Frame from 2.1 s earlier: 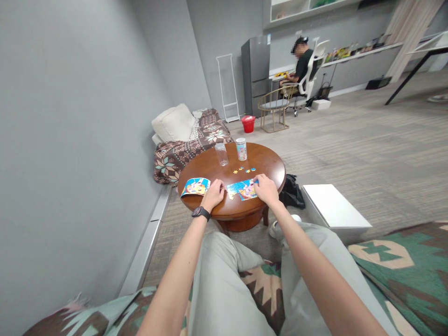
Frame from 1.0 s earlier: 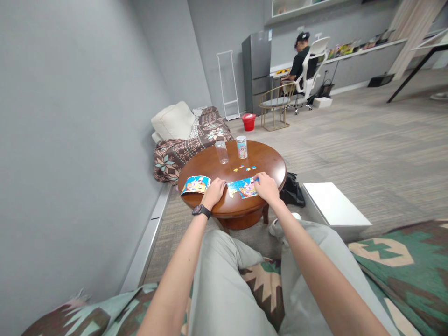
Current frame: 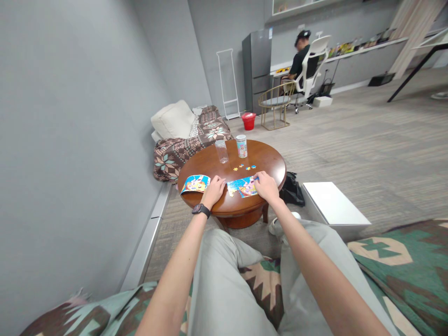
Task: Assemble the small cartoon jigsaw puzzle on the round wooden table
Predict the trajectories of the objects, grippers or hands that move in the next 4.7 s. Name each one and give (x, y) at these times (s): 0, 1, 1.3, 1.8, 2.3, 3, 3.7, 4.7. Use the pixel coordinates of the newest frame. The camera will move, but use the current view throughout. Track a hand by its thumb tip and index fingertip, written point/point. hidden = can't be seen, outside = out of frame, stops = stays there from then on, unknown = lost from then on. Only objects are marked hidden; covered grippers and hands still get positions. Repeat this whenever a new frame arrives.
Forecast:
left hand: (224, 182)/(227, 181) (225, 182)/(224, 186) (225, 182)/(224, 189) (225, 184)/(227, 184) (222, 187)/(221, 193) (223, 184)/(225, 183) stops

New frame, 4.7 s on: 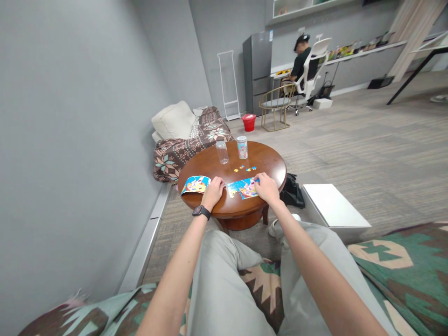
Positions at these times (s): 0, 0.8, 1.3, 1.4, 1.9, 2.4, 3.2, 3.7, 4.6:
small yellow and blue puzzle piece: (225, 185) (224, 189) (223, 188) (223, 187) hidden hidden (231, 176) stops
left hand: (223, 183)/(224, 186) (219, 187)/(222, 190) (220, 189)/(223, 192) (220, 189)/(223, 190) (223, 189)/(226, 186) (227, 182)/(229, 183) (227, 177)/(230, 176) (226, 178)/(229, 171) (227, 177)/(231, 175)
right hand: (257, 182)/(254, 181) (259, 180)/(255, 180) (252, 170)/(252, 170) (250, 169)/(251, 170) (250, 169)/(250, 169) (249, 170)/(245, 167) (249, 170)/(249, 170) (248, 169)/(249, 167) (250, 165)/(251, 166)

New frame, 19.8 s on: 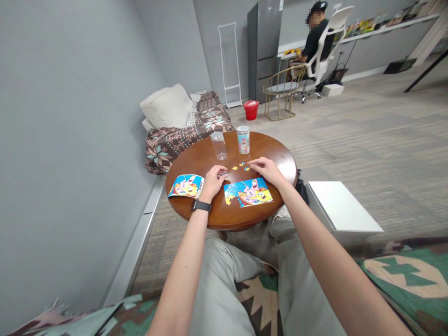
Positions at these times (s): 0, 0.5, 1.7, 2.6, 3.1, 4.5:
right hand: (250, 166)/(247, 165) (251, 167)/(249, 165) (250, 170)/(256, 169) (254, 170)/(256, 169) (256, 170)/(253, 169) (254, 167)/(249, 165)

